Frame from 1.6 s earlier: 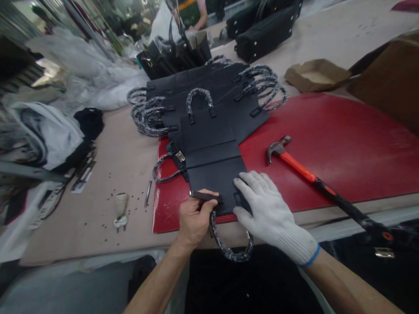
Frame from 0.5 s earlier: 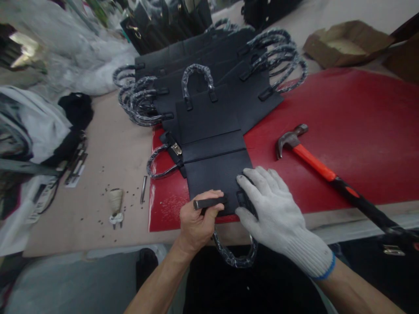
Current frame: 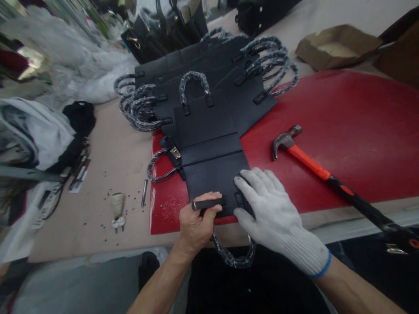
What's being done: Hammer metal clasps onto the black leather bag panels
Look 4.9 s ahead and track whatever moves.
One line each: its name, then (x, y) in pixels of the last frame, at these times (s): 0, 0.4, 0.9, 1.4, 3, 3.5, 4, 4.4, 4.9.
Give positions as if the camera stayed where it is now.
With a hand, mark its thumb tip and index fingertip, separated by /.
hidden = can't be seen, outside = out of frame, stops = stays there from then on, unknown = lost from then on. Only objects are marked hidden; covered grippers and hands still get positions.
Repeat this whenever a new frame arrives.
claw hammer with orange and black handle: (327, 178) (327, 178) (327, 178) (325, 175) hidden hidden (332, 204) stops
black leather bag panel with handles: (212, 152) (212, 153) (210, 153) (209, 159) hidden hidden (203, 160) (209, 161) (208, 157)
flat dark metal punch: (207, 204) (209, 204) (214, 202) (213, 203) hidden hidden hidden (120, 203) (124, 212)
right hand: (239, 204)/(236, 180) (240, 205)/(236, 179) (239, 206)/(236, 182) (341, 189)/(343, 174) unknown

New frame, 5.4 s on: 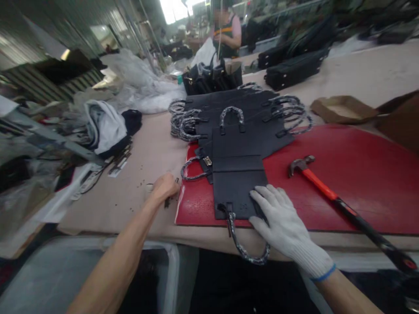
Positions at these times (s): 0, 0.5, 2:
claw hammer with orange and black handle: (333, 197) (333, 197) (342, 199)
thin round metal punch: (196, 188) (233, 191) (247, 201)
right hand: (256, 214)/(253, 193) (256, 216)/(253, 194) (351, 212)/(351, 201)

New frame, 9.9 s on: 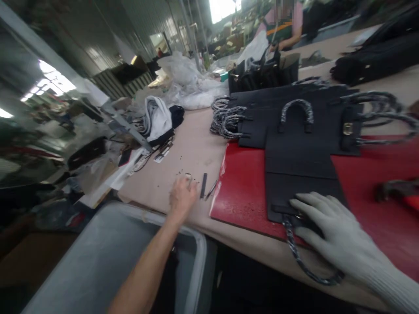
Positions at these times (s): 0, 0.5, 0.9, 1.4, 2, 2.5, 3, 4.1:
black leather bag panel with gold clasp: (301, 174) (301, 176) (301, 173) (303, 171) (308, 170) (312, 169) (313, 169) (314, 165)
punch tool wrapped in white tape: (188, 179) (185, 183) (228, 185) (236, 196) (264, 204) (267, 206) (265, 211) (261, 208)
left hand: (193, 184)/(190, 182) (192, 183)/(185, 185) (238, 189)/(233, 184) (248, 201)/(247, 195) (275, 212)/(276, 202) (277, 212)/(279, 202) (275, 215)/(277, 206) (272, 214)/(272, 204)
right hand: (297, 223)/(290, 203) (301, 226)/(291, 206) (299, 226)/(291, 205) (299, 224)/(291, 205) (300, 225)/(292, 205) (300, 223)/(293, 205) (303, 223)/(294, 205) (306, 217)/(297, 209)

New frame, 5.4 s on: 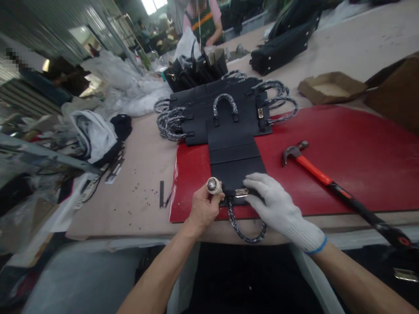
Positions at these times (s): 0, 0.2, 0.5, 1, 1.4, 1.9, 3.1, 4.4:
claw hammer with orange and black handle: (329, 182) (329, 182) (323, 176) (315, 169) (301, 157) (261, 192) (344, 187) (344, 187)
punch tool wrapped in white tape: (213, 187) (213, 185) (216, 185) (219, 182) (218, 183) (220, 183) (205, 186) (234, 196)
left hand: (222, 192)/(222, 186) (221, 193)/(222, 188) (222, 193)/(221, 194) (222, 193)/(223, 193) (222, 192)/(225, 191) (222, 193)/(225, 192) (218, 188)/(216, 184) (248, 198)/(245, 192)
right hand: (251, 192)/(245, 183) (283, 186)/(285, 174) (318, 182)/(322, 174) unknown

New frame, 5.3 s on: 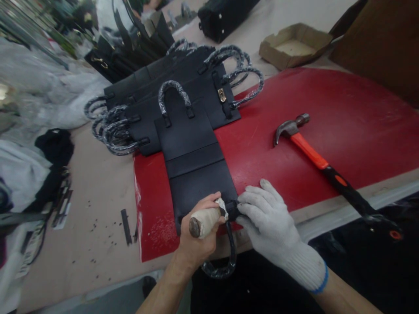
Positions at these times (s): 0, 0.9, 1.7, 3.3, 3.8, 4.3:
claw hammer with orange and black handle: (324, 166) (324, 166) (324, 166) (353, 214) (314, 183) (290, 163)
black leather bag panel with gold clasp: (196, 167) (194, 167) (195, 170) (181, 175) stops
punch tool wrapped in white tape: (206, 221) (207, 214) (218, 207) (223, 197) hidden hidden
left hand: (222, 215)/(220, 207) (222, 212)/(221, 203) (225, 209)/(227, 198) (227, 211)/(229, 212) unknown
right hand: (242, 213)/(237, 208) (240, 212)/(237, 209) (242, 213)/(237, 211) (391, 303)/(384, 270) unknown

